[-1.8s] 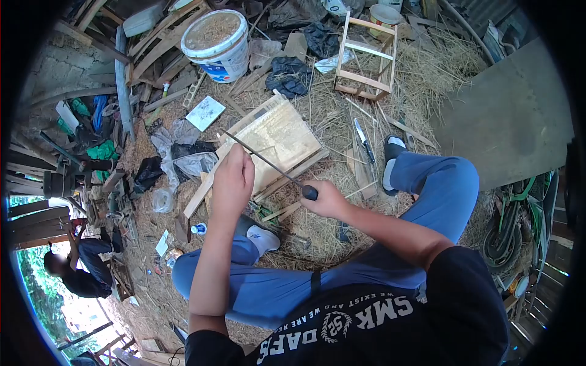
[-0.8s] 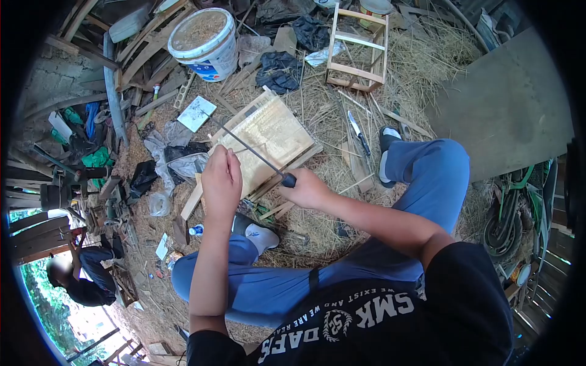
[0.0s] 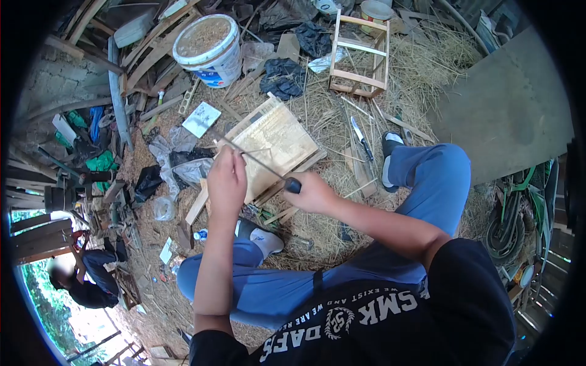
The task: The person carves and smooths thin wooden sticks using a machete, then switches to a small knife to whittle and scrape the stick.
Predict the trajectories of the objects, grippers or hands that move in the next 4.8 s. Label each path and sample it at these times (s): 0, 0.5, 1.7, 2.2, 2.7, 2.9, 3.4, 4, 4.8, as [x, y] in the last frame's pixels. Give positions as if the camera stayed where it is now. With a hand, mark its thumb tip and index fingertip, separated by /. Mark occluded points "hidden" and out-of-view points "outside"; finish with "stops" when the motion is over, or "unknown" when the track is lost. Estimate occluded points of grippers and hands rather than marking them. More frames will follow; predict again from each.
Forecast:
black-handled machete: [264, 166] [279, 164] [286, 170] [280, 169] [279, 173] [275, 169] [283, 172] [269, 173] [268, 179]
thin wooden stick: [253, 152] [243, 153] [246, 160] [241, 158] [237, 159] [236, 159] [239, 163] stops
left hand: [238, 153]/[234, 161] [232, 152]/[228, 160] [233, 160]/[230, 167] [229, 158]/[227, 166] [223, 161]/[224, 170] [221, 160]/[221, 166] [223, 166]/[222, 172] [222, 174]/[220, 179] [227, 179]/[226, 176]
right hand: [286, 195]/[288, 189] [296, 196]/[303, 199] [300, 198]/[306, 198] [300, 198]/[308, 198] [298, 201]/[305, 202] [297, 197]/[306, 198] [299, 201]/[307, 199] [297, 200]/[303, 198] [293, 201]/[299, 198]

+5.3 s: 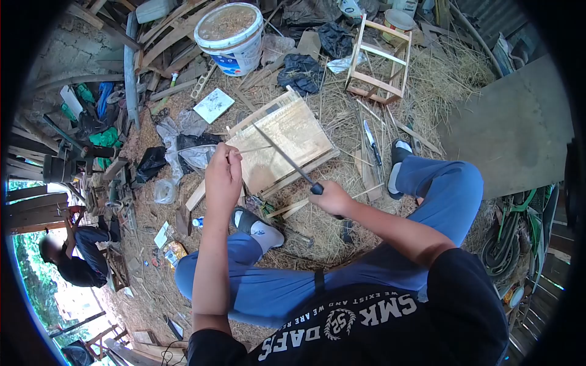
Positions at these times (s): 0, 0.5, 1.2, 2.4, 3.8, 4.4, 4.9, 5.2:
black-handled machete: [296, 167] [289, 170] [286, 170] [288, 168] [301, 163] [382, 103] [382, 101] [363, 99]
thin wooden stick: [255, 149] [254, 150] [251, 149] [248, 153] [254, 157] [303, 155] [307, 151] [307, 159]
left hand: [235, 152]/[234, 154] [236, 151]/[236, 156] [230, 149]/[232, 159] [229, 155]/[231, 163] [230, 160]/[234, 168] [232, 177]/[242, 181] [243, 173]/[247, 171] [283, 182]/[278, 163]
right hand: [311, 198]/[318, 199] [311, 199]/[318, 198] [305, 198]/[315, 201] [306, 199]/[314, 197] [313, 187]/[320, 191] [364, 126]/[368, 134] [360, 131]/[363, 133] [347, 139]/[354, 144]

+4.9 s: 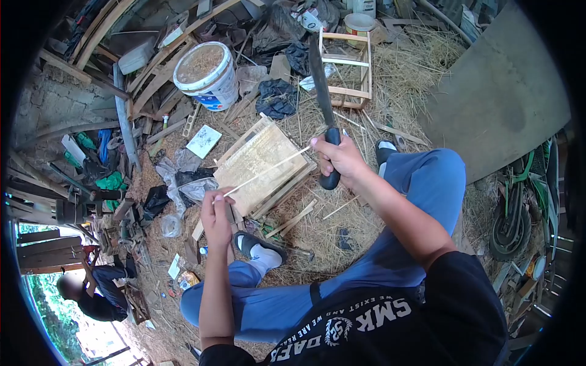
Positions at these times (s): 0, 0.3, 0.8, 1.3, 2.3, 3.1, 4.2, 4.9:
black-handled machete: [326, 110] [310, 113] [294, 124] [271, 170] [269, 170] [240, 156] [231, 172] [263, 177]
thin wooden stick: [267, 170] [271, 177] [269, 183] [249, 184] [241, 188] [231, 173] [242, 168] [239, 167]
left hand: [219, 197]/[223, 195] [252, 200]/[244, 184] [264, 190]/[267, 186] [239, 182]/[241, 180] [197, 174]/[202, 168] [218, 168]/[216, 168] [222, 171]/[221, 174] [218, 166]/[219, 169]
right hand: [311, 143]/[316, 144] [303, 152]/[311, 155] [293, 165]/[300, 165] [279, 209]/[282, 207] [283, 211]/[288, 208] [264, 184]/[262, 188] [251, 196]/[256, 200] [272, 192]/[278, 196]

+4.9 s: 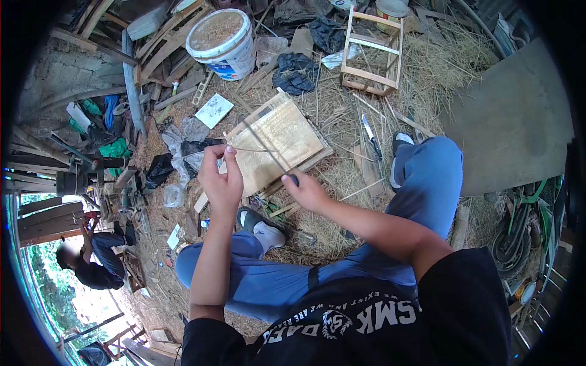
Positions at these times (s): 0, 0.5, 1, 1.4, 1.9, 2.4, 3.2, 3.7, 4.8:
black-handled machete: [276, 159] [277, 155] [261, 156] [288, 161] [273, 166] [275, 167] [294, 170] [298, 154] [269, 145]
thin wooden stick: [251, 150] [256, 151] [261, 155] [263, 153] [257, 157] [261, 158] [249, 157] [226, 157] [175, 166]
left hand: [228, 148]/[228, 151] [235, 155]/[231, 152] [240, 160]/[237, 159] [244, 157]/[241, 158] [236, 165]/[234, 162] [243, 169]/[242, 167] [232, 160]/[229, 161] [202, 166]/[198, 166] [149, 170]/[151, 170]
right hand: [283, 177]/[289, 181] [284, 173]/[287, 179] [277, 184]/[283, 189] [299, 181]/[306, 185] [285, 183]/[291, 186] [291, 186]/[297, 192] [303, 190]/[310, 197] [305, 174]/[311, 184] [287, 159]/[297, 145]

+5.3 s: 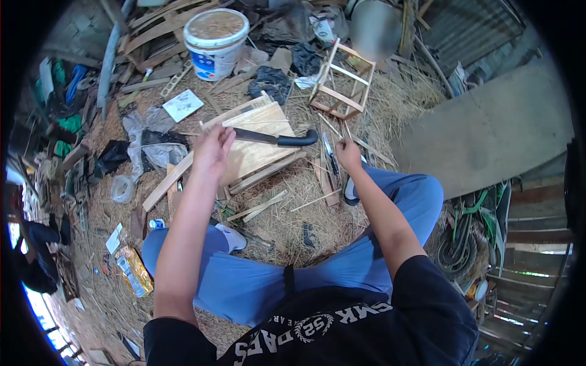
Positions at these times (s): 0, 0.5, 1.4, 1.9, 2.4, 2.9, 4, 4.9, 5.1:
thin wooden stick: [249, 129] [298, 149] [304, 130] [315, 183] [338, 231] [368, 271] [366, 250] [343, 199] [343, 199]
small silver-bladed knife: [331, 153] [331, 154] [355, 146] [362, 137] [383, 168] [382, 210] [346, 257] [334, 227] [335, 222]
left hand: [219, 121]/[218, 125] [260, 163]/[260, 164] [277, 176]/[270, 176] [282, 215]/[274, 212] [305, 273]/[297, 270] [359, 289]/[365, 281] [354, 280]/[357, 281] [337, 240]/[344, 242] [335, 242]/[342, 248]
right hand: [339, 142]/[341, 140] [332, 166]/[332, 164] [353, 140]/[353, 141] [350, 142]/[349, 141] [373, 173]/[373, 171] [385, 244]/[377, 235] [372, 269]/[378, 247] [362, 234]/[369, 218] [364, 218]/[370, 206]

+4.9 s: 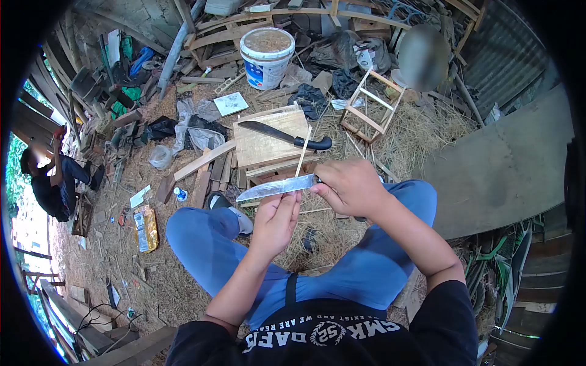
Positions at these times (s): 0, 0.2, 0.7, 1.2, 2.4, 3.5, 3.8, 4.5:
thin wooden stick: [302, 156] [302, 157] [291, 173] [294, 202] [306, 187] [314, 206] [303, 188] [290, 204]
small silver-bladed knife: [295, 184] [298, 180] [290, 200] [364, 123] [303, 211] [349, 136] [304, 208] [319, 167]
left hand: [291, 191]/[300, 198] [289, 191]/[297, 202] [283, 206]/[293, 217] [287, 232]/[294, 238] [295, 220]/[305, 229] [299, 235]/[306, 246] [294, 219]/[304, 225] [286, 231]/[295, 234]
right hand: [313, 190]/[326, 182] [318, 177]/[329, 172] [308, 207]/[324, 201] [368, 135]/[371, 140] [319, 216]/[332, 210] [357, 154]/[367, 160] [317, 217]/[331, 210] [335, 178]/[348, 178]

